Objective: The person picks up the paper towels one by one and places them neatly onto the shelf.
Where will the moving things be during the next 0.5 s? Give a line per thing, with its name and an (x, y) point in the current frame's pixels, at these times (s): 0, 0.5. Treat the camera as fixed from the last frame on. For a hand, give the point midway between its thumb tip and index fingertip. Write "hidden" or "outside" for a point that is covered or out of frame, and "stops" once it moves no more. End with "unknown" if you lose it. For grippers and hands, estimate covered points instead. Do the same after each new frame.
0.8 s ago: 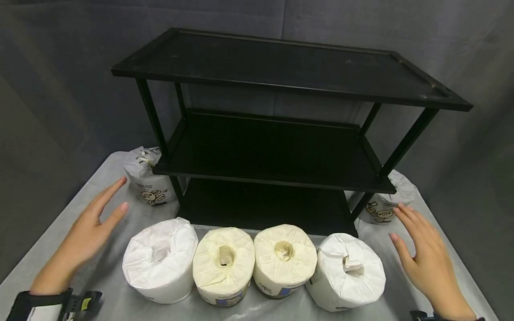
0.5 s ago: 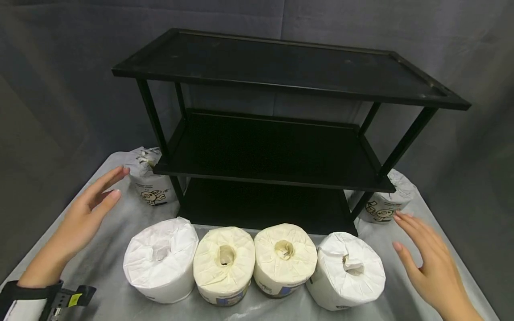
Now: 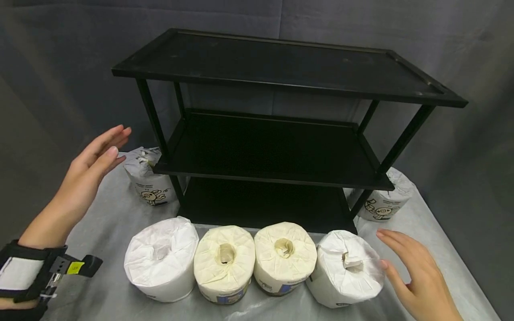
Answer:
left hand: (131, 140) (148, 114)
right hand: (373, 243) (360, 262)

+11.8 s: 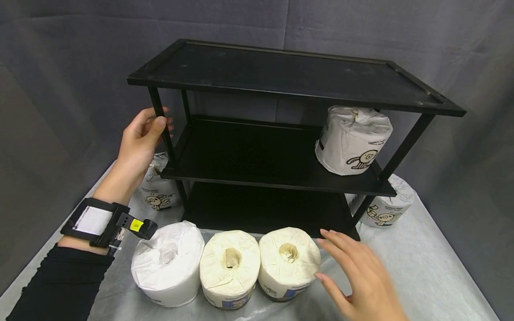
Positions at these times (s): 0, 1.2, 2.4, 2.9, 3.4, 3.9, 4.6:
cream wrapped paper roll with blue picture: (288, 263) (288, 263) (289, 263) (290, 263) (297, 258) (307, 247) (316, 225)
right hand: (315, 252) (288, 273) (292, 272) (293, 271) (301, 268) (312, 260) (322, 236)

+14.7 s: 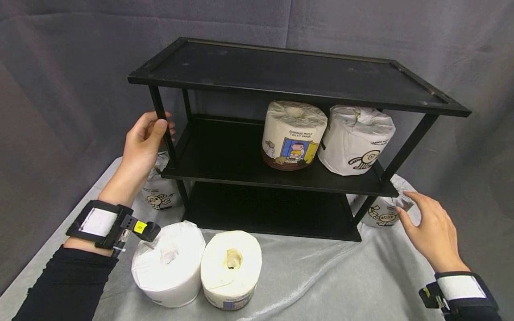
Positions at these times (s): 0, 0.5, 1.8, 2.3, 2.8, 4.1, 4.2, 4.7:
white wrapped paper roll with cartoon print: (389, 201) (389, 201) (393, 205) (399, 215) (405, 222) (385, 247) (381, 247) (357, 243)
right hand: (395, 199) (383, 199) (383, 207) (386, 212) (395, 226) (379, 253) (376, 252) (353, 255)

